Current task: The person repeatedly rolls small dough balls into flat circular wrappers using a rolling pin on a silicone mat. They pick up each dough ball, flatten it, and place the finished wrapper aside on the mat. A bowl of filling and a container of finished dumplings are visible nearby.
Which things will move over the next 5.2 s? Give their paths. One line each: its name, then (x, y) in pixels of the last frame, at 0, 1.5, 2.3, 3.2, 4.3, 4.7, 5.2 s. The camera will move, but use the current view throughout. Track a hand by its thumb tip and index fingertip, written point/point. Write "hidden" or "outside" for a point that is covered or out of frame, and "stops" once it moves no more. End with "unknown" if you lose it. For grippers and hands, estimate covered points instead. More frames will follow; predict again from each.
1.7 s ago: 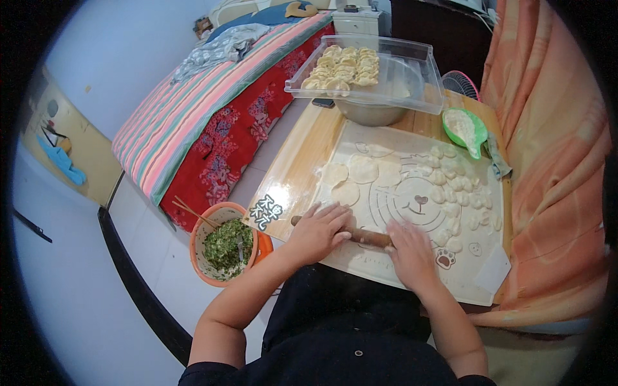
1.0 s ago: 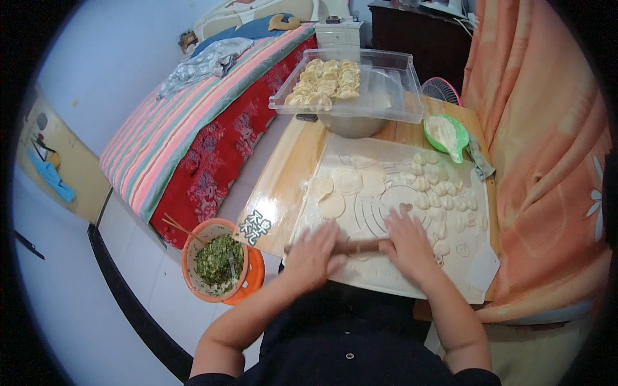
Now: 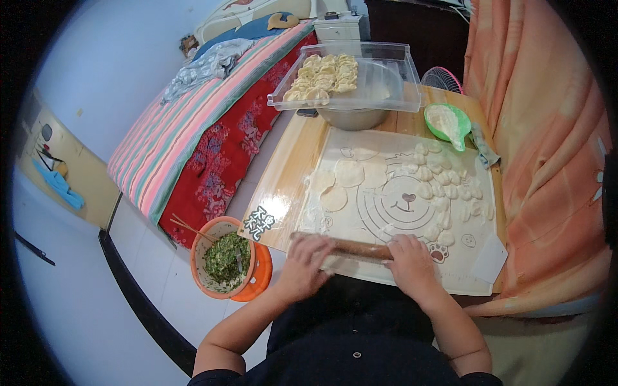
wooden rolling pin: (355, 248) (384, 209) (352, 228) (344, 225) (346, 256) (344, 243) (341, 255)
small piece of dough: (346, 262) (371, 172) stops
small piece of dough: hidden (351, 239) (357, 238) (356, 240) (347, 244) (344, 250) (336, 238)
left hand: (335, 274)/(334, 241) (351, 242)/(354, 233) (326, 224)/(317, 198) (318, 227)/(301, 201) (329, 259)/(331, 237) (324, 234)/(323, 216) (312, 263)/(308, 235)
right hand: (384, 263)/(391, 245) (410, 251)/(418, 237) (372, 224)/(382, 196) (362, 208)/(377, 180) (375, 275)/(377, 249) (369, 243)/(377, 220) (381, 268)/(378, 250)

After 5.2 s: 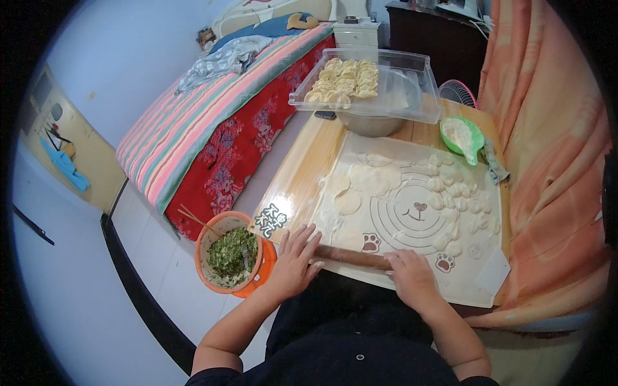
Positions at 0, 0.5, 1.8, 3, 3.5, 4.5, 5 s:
wooden rolling pin: (351, 257) (455, 199) (364, 229) (356, 241) (355, 227) (362, 263) (348, 232)
small piece of dough: (348, 240) (394, 195) (392, 190) stops
small piece of dough: hidden hidden (360, 241) (358, 250) (358, 243) (353, 250) (354, 254)
left hand: (322, 263)/(320, 234) (386, 226)/(390, 196) (342, 217)/(333, 194) (336, 227)/(334, 206) (332, 212)/(320, 186) (347, 247)/(350, 243) (332, 249)/(320, 219)
right hand: (390, 273)/(389, 255) (471, 250)/(476, 236) (386, 225)/(398, 197) (375, 232)/(383, 205) (377, 207)/(390, 182) (400, 271)/(397, 255) (362, 239)/(372, 223)

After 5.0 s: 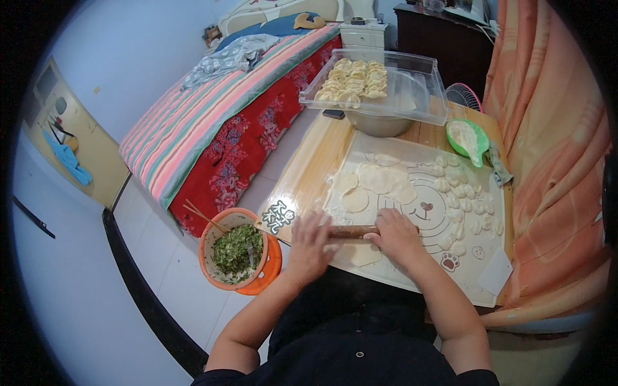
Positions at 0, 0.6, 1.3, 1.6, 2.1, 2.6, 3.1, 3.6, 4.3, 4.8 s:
wooden rolling pin: (354, 232) (404, 200) (472, 214) (487, 221) (438, 225) (362, 236) (362, 225) (367, 251) (372, 276) (370, 282)
small piece of dough: (360, 253) (362, 248) (403, 189) (393, 174) stops
small piece of dough: hidden hidden hidden hidden (368, 243) (369, 244) (369, 227) (378, 250) (389, 257) (339, 226)
left hand: (338, 248)/(327, 218) (366, 289)/(372, 256) (407, 220)/(415, 193) (426, 198)/(429, 174) (365, 273)/(378, 242) (343, 228)/(337, 202) (343, 212)/(329, 182) (377, 261)/(384, 242) (389, 252)/(393, 241) (337, 250)/(345, 232)
right hand: (367, 238)/(378, 223) (434, 227)/(436, 235) (490, 245)/(478, 255) (501, 253)/(489, 258) (463, 253)/(455, 259) (380, 236)/(387, 217) (384, 202)/(396, 179) (398, 264)/(399, 245) (408, 283)/(407, 265) (408, 290)/(407, 271)

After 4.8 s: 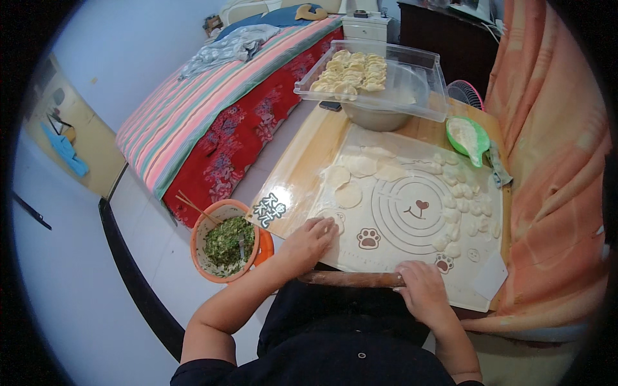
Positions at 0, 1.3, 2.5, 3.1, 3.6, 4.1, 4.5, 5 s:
wooden rolling pin: (361, 280) (368, 244) (467, 206) (404, 217) (397, 227) (386, 224) (363, 238) (364, 230)
small piece of dough: (331, 222) (378, 233) (400, 193) (389, 192) stops
small piece of dough: hidden hidden hidden (370, 245) (318, 217) (367, 248) (369, 245) (375, 234)
left hand: (328, 246)/(337, 228) (369, 238)/(377, 228) (410, 225)/(415, 194) (376, 274)/(383, 238) (324, 237)/(328, 219) (362, 268)/(373, 248) (352, 229)/(350, 200) (355, 229)/(343, 198)
right hand: (399, 290)/(400, 271) (395, 256)/(393, 236) (479, 259)/(490, 248) (436, 264)/(447, 249) (427, 269)/(437, 254) (420, 262)/(430, 246) (390, 240)/(401, 214) (394, 222)/(407, 195)

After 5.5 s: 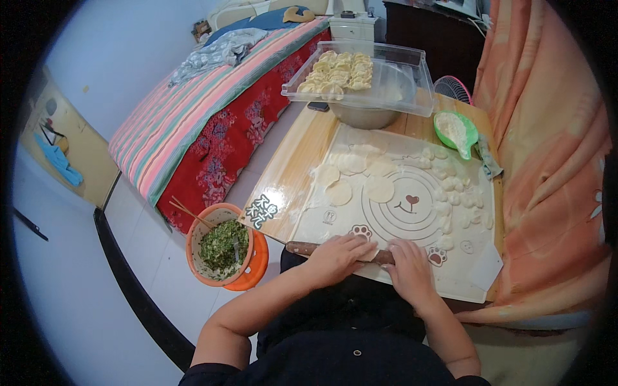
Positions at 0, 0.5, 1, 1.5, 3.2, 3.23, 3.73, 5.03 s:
wooden rolling pin: (351, 254) (352, 255) (355, 252) (352, 248) (374, 210) (376, 206) (410, 197) (362, 243)
small piece of dough: (368, 254) (367, 254) (364, 252) (363, 247) (355, 244) (351, 242) (360, 236) (363, 242)
left hand: (360, 269)/(374, 243) (365, 252)/(367, 242) (365, 251)/(370, 243) (359, 249)/(356, 238) (354, 247)/(351, 241) (351, 242)/(349, 237) (356, 230)/(353, 227) (338, 227)/(334, 205)
right hand: (387, 269)/(390, 248) (388, 264)/(388, 246) (391, 259)/(387, 242) (392, 256)/(388, 240) (409, 247)/(415, 228) (410, 246)/(416, 229) (427, 246)/(431, 234) (393, 253)/(398, 229)

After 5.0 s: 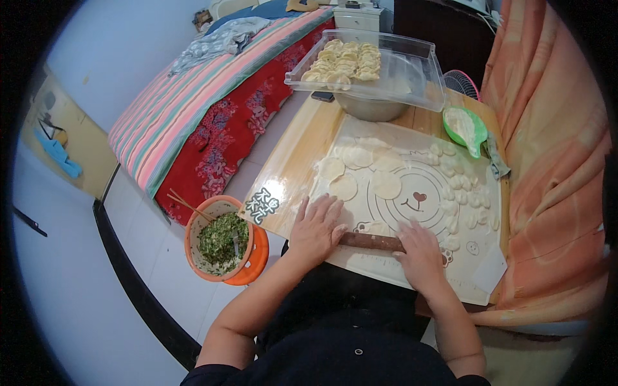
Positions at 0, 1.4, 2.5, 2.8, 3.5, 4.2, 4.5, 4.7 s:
wooden rolling pin: (365, 240) (360, 241) (392, 226) (465, 205) (429, 213) (372, 230) (370, 232) (369, 243)
small piece of dough: (367, 241) (367, 252) (367, 252) (392, 169) stops
small piece of dough: hidden hidden hidden hidden (368, 252) (373, 239) (374, 237) (373, 254)
left hand: (341, 224)/(337, 200) (355, 237)/(358, 221) (357, 280)/(371, 247) (404, 210)/(412, 183) (370, 287)/(378, 248) (349, 217)/(344, 188) (343, 225)/(334, 195) (340, 235)/(339, 207)
right hand: (397, 251)/(403, 227) (390, 257)/(393, 233) (425, 261)/(433, 244) (475, 257)/(484, 243) (453, 266)/(458, 251) (392, 237)/(417, 207) (389, 234)/(409, 206) (395, 247)/(403, 223)

